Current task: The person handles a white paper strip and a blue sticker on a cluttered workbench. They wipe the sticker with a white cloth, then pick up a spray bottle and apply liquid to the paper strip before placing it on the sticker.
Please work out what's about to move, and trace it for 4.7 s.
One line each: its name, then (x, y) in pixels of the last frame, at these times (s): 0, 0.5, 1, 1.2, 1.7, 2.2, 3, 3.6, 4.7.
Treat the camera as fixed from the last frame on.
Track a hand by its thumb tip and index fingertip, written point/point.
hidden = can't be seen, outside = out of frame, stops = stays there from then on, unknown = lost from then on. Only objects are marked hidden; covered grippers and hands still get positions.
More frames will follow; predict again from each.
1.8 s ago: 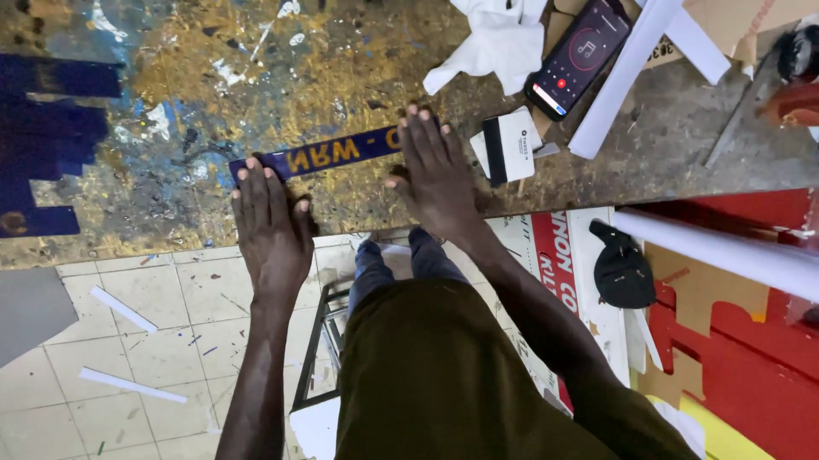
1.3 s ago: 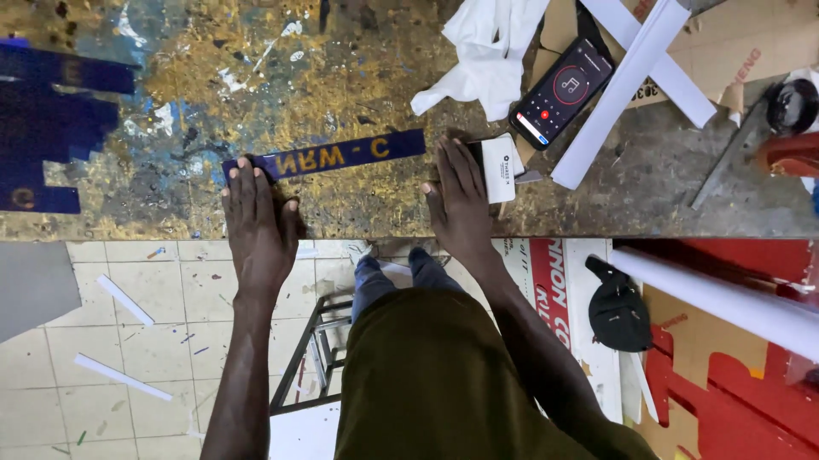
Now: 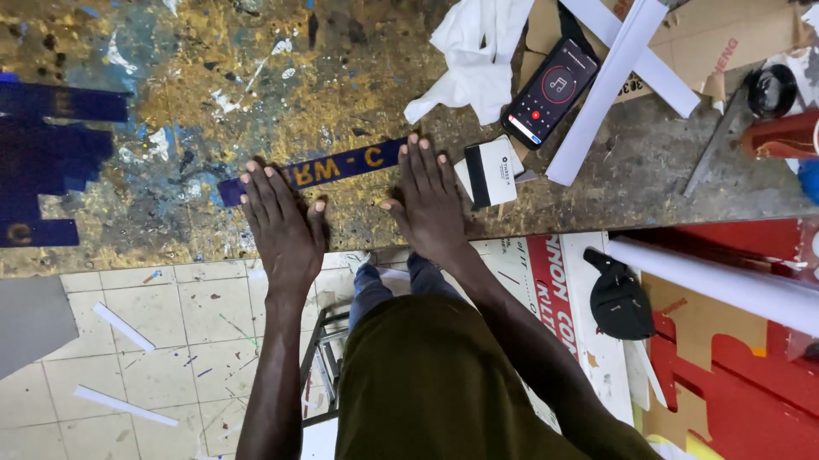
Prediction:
left hand: (321, 201)/(270, 169) (361, 237)/(301, 224) (383, 218)/(354, 176) (372, 212)/(333, 167) (269, 227)/(219, 194) (289, 288)/(260, 266) (228, 395)/(227, 309) (365, 295)/(360, 238) (417, 117)/(409, 77)
right hand: (380, 200)/(401, 148) (363, 320)/(342, 241) (370, 232)/(373, 156) (360, 203)/(365, 155) (353, 206)/(362, 154) (257, 362)/(227, 294) (272, 285)/(256, 245) (365, 235)/(321, 216) (437, 153)/(420, 110)

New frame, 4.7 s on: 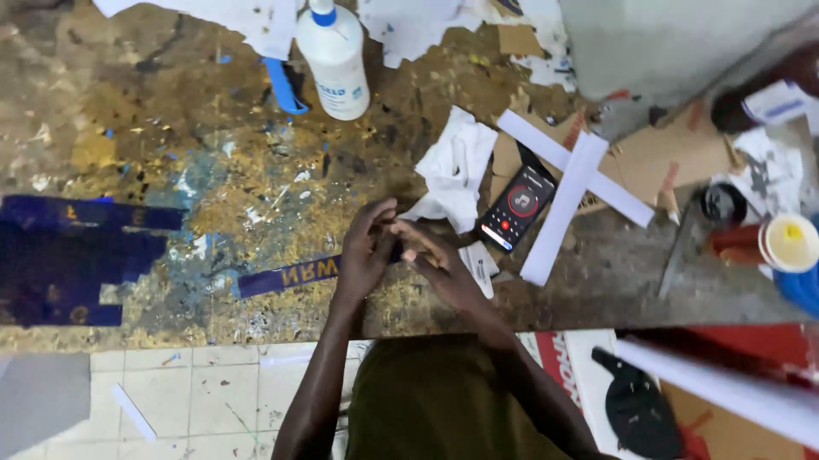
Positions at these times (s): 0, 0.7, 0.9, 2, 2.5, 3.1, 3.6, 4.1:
white spray bottle with blue trigger: (334, 61) (362, 56) (399, 134) (449, 369) (442, 370) (417, 377) (394, 389) (372, 397)
left hand: (395, 225)/(388, 197) (389, 87)/(333, 33) (403, 171)/(369, 112) (478, 405)/(432, 338) (470, 412)/(429, 341) (440, 419)/(402, 352) (416, 426)/(374, 364) (399, 425)/(356, 365)
right hand: (408, 254)/(397, 221) (408, 187)/(412, 142) (405, 179)/(467, 107) (429, 305)/(419, 302) (430, 303)/(425, 296) (394, 322)/(391, 317) (358, 352)/(354, 343) (321, 368)/(333, 381)

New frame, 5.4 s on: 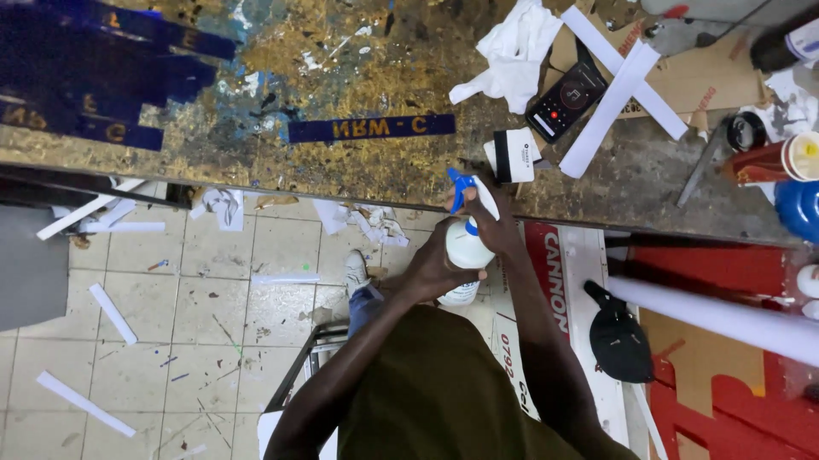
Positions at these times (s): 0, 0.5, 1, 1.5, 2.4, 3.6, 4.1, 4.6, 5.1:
white spray bottle with blue trigger: (466, 248) (454, 244) (435, 245) (466, 256) (690, 198) (697, 198) stops
white adhesive paper strip: (609, 110) (609, 110) (609, 110) (609, 110) (633, 110) (651, 158) (552, 221) (441, 269) (470, 281)
left hand: (490, 272)/(460, 219) (471, 265)/(449, 214) (447, 265)/(429, 210) (488, 273)/(473, 219) (591, 167)/(589, 150) (614, 199)/(603, 192) (550, 177)/(554, 160) (449, 252)/(459, 262) (485, 275)/(489, 305)
right hand: (461, 191)/(452, 200) (435, 181)/(432, 189) (436, 188)/(434, 180) (460, 190)/(467, 178) (782, 172)/(769, 161) (661, 186)/(641, 167) (541, 248)/(527, 251) (473, 259)/(456, 255) (491, 269)/(473, 269)

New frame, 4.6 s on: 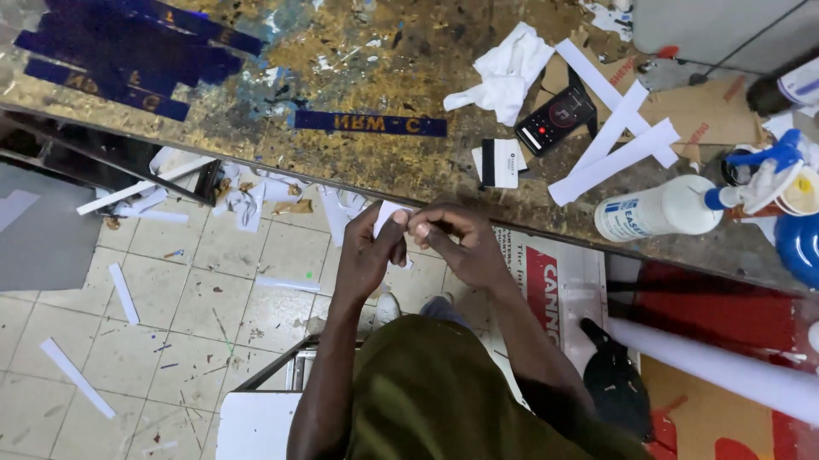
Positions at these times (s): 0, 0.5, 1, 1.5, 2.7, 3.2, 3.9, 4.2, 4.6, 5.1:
white adhesive paper strip: (390, 224) (411, 232) (446, 238) (427, 243) (434, 241) (444, 255) (485, 195) (421, 195) (435, 200) (608, 212)
white backing paper strip: hidden hidden hidden hidden hidden hidden (500, 236) (484, 253) (452, 269) hidden
left hand: (402, 212)/(414, 227) (428, 230)/(431, 262) (455, 234)/(455, 259) (438, 236)/(439, 260) (441, 246)/(416, 223) (435, 245)/(432, 234) (439, 186)/(438, 186) (355, 176)/(358, 180) (410, 198)/(411, 202) (578, 196)/(579, 197)
right hand: (424, 221)/(411, 219) (440, 232)/(425, 232) (473, 231)/(455, 231) (457, 233)/(441, 233) (452, 238)/(448, 246) (437, 235)/(436, 241) (517, 248)/(516, 256) (512, 268)/(508, 273) (515, 282)/(507, 291) (726, 242)/(750, 238)

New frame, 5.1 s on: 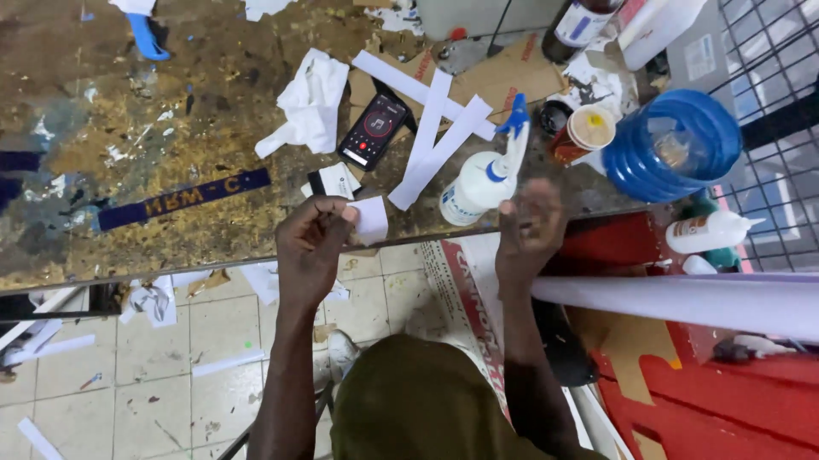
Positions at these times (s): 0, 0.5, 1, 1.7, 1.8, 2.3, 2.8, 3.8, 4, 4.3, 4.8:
white spray bottle with blue trigger: (481, 185) (471, 201) (329, 359) (270, 390) (259, 396) (274, 381) (276, 384) (256, 372) (252, 372) (237, 366) (228, 363)
white adhesive paper strip: (369, 220) (352, 241) (177, 286) (14, 331) outside (24, 329) (104, 330) (133, 330) (129, 350) (140, 352) (156, 347)
left hand: (348, 210)/(352, 209) (318, 236)/(320, 235) (124, 280)/(132, 277) outside outside outside (21, 364)/(14, 358) (55, 323)/(91, 307) (86, 377)/(113, 351) (183, 366)/(170, 360) (126, 359)/(133, 346)
right hand: (505, 201)/(528, 189) (453, 191)/(453, 146) (309, 340)/(283, 313) (217, 380)/(213, 353) (209, 374)/(201, 366) (227, 364)/(212, 349) (222, 350)/(215, 339) (210, 357)/(177, 340) (197, 352)/(164, 323) (180, 361)/(152, 327) (180, 385)/(160, 345)

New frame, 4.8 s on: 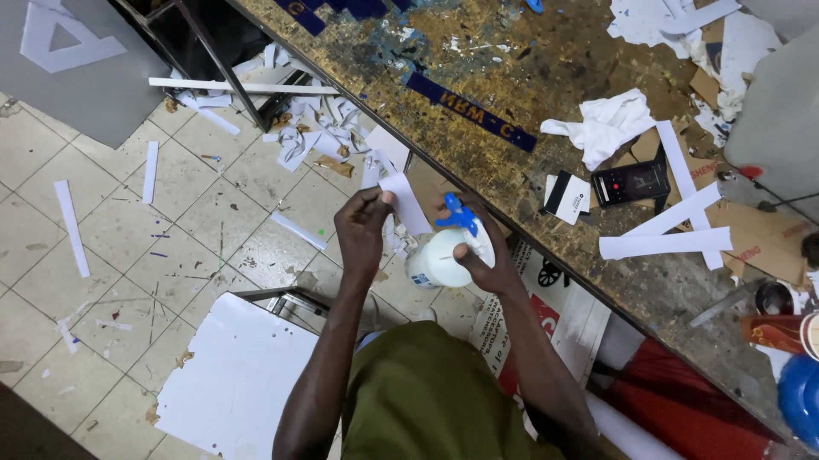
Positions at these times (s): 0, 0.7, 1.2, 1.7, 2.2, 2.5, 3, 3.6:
white spray bottle with blue trigger: (443, 258) (446, 290) (450, 296) (452, 299) (458, 306) (447, 304) (460, 302) (425, 277)
white adhesive paper strip: (406, 203) (389, 182) (386, 184) (367, 175) (373, 170) (384, 172) stops
left hand: (387, 193)/(391, 189) (366, 175)/(371, 169) (349, 167)/(356, 157) (328, 165)/(333, 157) (330, 160)/(335, 153) (340, 161)/(347, 152) (343, 153)/(350, 145) (364, 156)/(365, 144)
right hand: (452, 250)/(438, 209) (446, 279)/(437, 245) (457, 284)/(440, 262) (457, 280)/(446, 264) (459, 276)/(448, 268) (444, 276)/(434, 270) (458, 257)/(448, 257) (427, 255)/(415, 244)

